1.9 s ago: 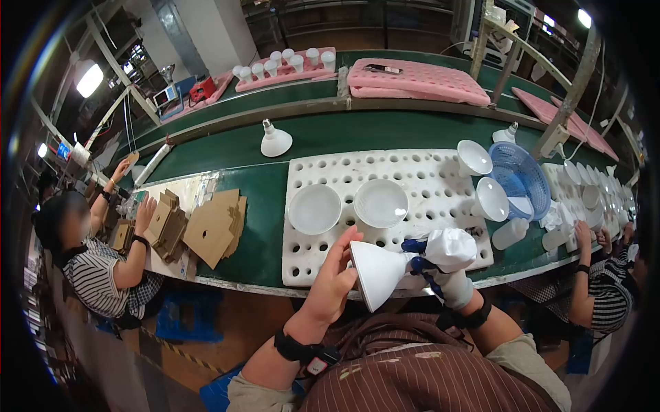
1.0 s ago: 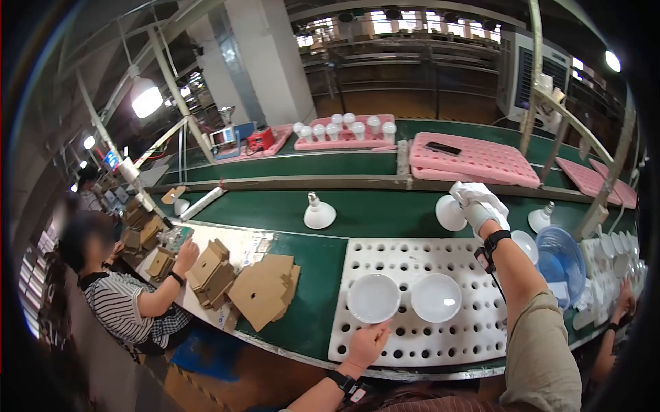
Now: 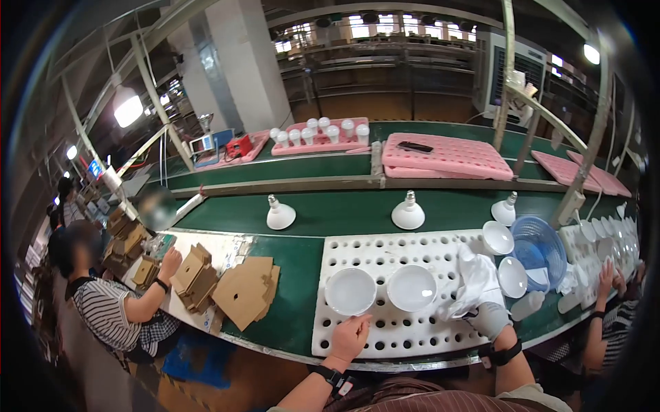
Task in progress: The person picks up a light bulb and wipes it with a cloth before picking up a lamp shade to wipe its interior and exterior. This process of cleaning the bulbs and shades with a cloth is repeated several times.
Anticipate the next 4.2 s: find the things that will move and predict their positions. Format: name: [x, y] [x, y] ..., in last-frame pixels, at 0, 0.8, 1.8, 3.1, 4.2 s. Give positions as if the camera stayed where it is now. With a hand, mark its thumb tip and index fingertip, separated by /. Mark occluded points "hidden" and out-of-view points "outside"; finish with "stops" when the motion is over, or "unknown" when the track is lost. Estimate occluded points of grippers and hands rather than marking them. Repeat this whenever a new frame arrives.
white cone-shaped light bulb: [351, 291] [351, 291] [362, 315] [403, 331] [456, 332]
white cleaning cloth: [474, 280] [471, 290] [464, 284] [452, 336] [443, 374]
left hand: [366, 323]/[370, 317] [337, 303]/[337, 297] [350, 312]/[355, 300] [381, 331]/[390, 311] [454, 362]/[446, 307]
right hand: [465, 318]/[470, 310] [459, 320]/[474, 286] [467, 312]/[471, 303] [461, 304]/[455, 295] [449, 327]/[439, 315]

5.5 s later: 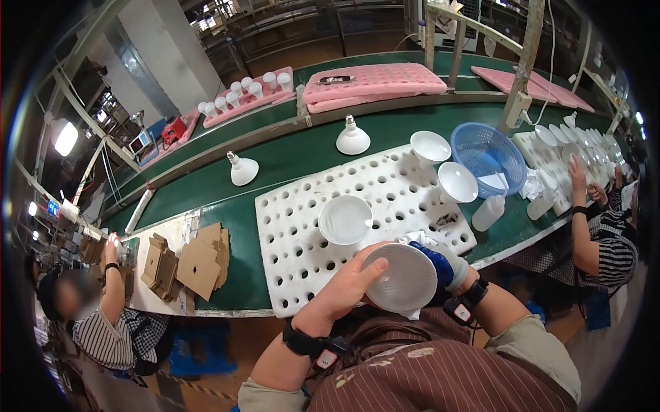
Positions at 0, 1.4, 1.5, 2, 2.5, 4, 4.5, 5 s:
white cone-shaped light bulb: [399, 278] [404, 291] [401, 292] [404, 281] [399, 297] [372, 260] [393, 284] [382, 276]
white cleaning cloth: [421, 242] [423, 252] [421, 252] [427, 315] [420, 257] [427, 251] [381, 236] [397, 238]
left hand: [386, 260]/[393, 245] [386, 262]/[409, 256] [387, 261]/[407, 257] [376, 257]/[394, 247] [389, 266]/[404, 263] [385, 278]/[386, 259] [391, 286]/[392, 266] [386, 293]/[386, 258]
right hand: [413, 249]/[399, 250] [415, 261]/[401, 264] [410, 264]/[396, 265] [409, 265]/[395, 258] [411, 261]/[395, 265] [440, 216]/[432, 207] [381, 240]/[373, 242] [395, 246]/[381, 234]

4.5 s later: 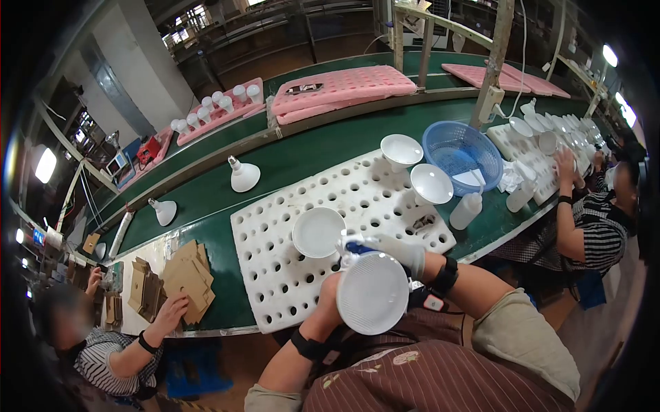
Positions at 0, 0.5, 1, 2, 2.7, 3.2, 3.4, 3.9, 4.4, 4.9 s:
white cone-shaped light bulb: [372, 293] [360, 286] [332, 264] [342, 280] [341, 281] [343, 281] [341, 280] [342, 279] stops
white cleaning cloth: [356, 245] [370, 248] [374, 303] [374, 288] [377, 294] [376, 293] [374, 292] [374, 291] [374, 289] [387, 303]
left hand: [371, 295]/[369, 275] [365, 302]/[362, 267] [365, 298]/[367, 285] [317, 290]/[325, 264] [321, 290]/[327, 273] [332, 287]/[330, 270] [326, 288]/[328, 270] [330, 283]/[331, 273] [327, 286]/[331, 271] [320, 281]/[328, 265]
right hand: [357, 250]/[349, 252] [368, 256]/[354, 244] [346, 301]/[335, 277] [358, 307]/[353, 283] [356, 303]/[349, 288] [358, 303]/[354, 293] [355, 301]/[350, 290] [356, 302]/[351, 293] [355, 299]/[351, 291] [358, 292]/[353, 288]

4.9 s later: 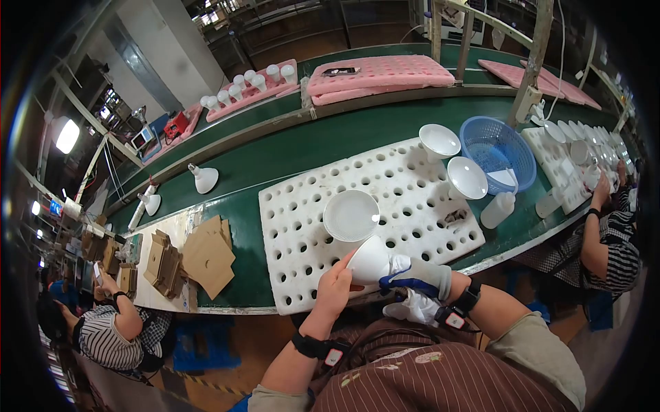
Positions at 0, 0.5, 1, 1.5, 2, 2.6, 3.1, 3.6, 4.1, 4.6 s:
white cone-shaped light bulb: [370, 262] [371, 256] [372, 254] [367, 259] [385, 264] [380, 263] [365, 257] [378, 248] [369, 275] [368, 273]
white cleaning cloth: [412, 296] [411, 296] [421, 291] [420, 253] [402, 237] [406, 250] [424, 253] [412, 264] [403, 274] [403, 273]
left hand: [348, 267]/[357, 251] [350, 271]/[354, 253] [386, 273]/[388, 279] [380, 288]/[374, 287] [402, 295]/[394, 294] [396, 300]/[388, 299] [384, 291]/[378, 291] [363, 289]/[362, 284] [353, 276]/[360, 254] [351, 281]/[361, 254]
right hand: [386, 282]/[379, 277] [388, 277]/[380, 275] [405, 290]/[399, 277] [420, 258]/[420, 229] [398, 247]/[394, 204] [395, 250]/[389, 219] [415, 232]/[406, 214] [391, 275]/[385, 261] [384, 301]/[379, 259] [386, 299]/[382, 268]

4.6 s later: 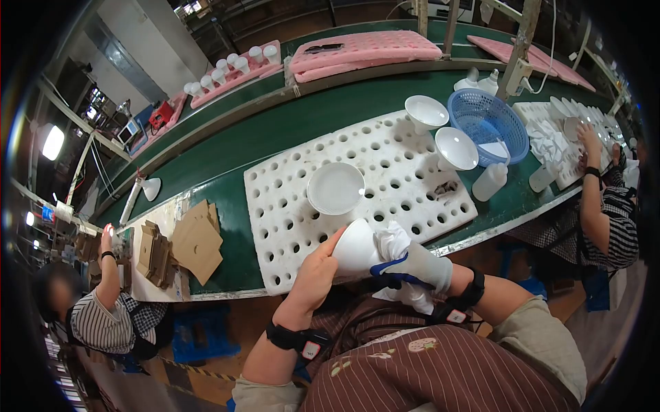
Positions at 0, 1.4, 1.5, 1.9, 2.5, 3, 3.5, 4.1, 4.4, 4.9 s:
white cone-shaped light bulb: [356, 248] [405, 212] [405, 209] [401, 202] [394, 214] [396, 217] [396, 212] [394, 215] [398, 217] [399, 217]
white cleaning cloth: [393, 248] [387, 175] stops
left hand: [338, 257]/[348, 229] [409, 243]/[390, 184] [406, 240]/[388, 182] [406, 228]/[383, 180] [399, 240]/[383, 189] stops
right hand: [376, 275]/[370, 243] [492, 139]/[488, 142] [480, 138]/[475, 140] [471, 155]/[465, 146] [416, 234]/[413, 201] [426, 233]/[423, 204] [414, 243]/[412, 214] [411, 214]/[408, 191] [448, 201]/[445, 176] [419, 242]/[416, 218]

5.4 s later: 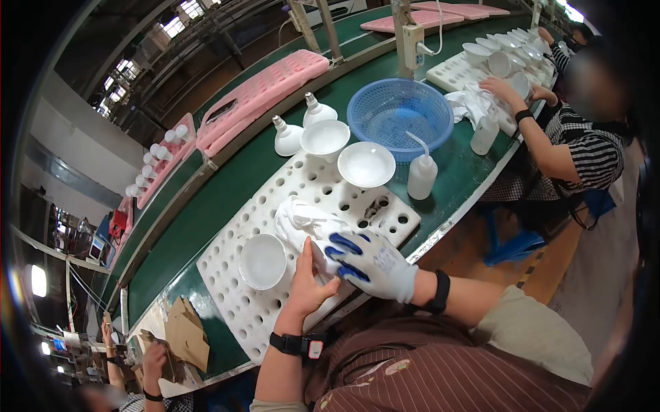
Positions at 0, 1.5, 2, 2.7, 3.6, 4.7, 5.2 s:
white cone-shaped light bulb: [324, 260] [337, 279] [339, 277] [332, 283] [329, 282] [336, 283] [328, 281]
left hand: [339, 281]/[306, 238] [356, 302]/[317, 251] [361, 300]/[313, 253] [355, 298]/[309, 257] [357, 300]/[305, 257] [359, 299]/[318, 259] [352, 301]/[302, 258]
right hand: [343, 272]/[332, 252] [355, 293]/[339, 266] [356, 295]/[347, 267] [353, 294]/[338, 267] [349, 293]/[331, 267] [352, 299]/[335, 272] [345, 293]/[328, 265]

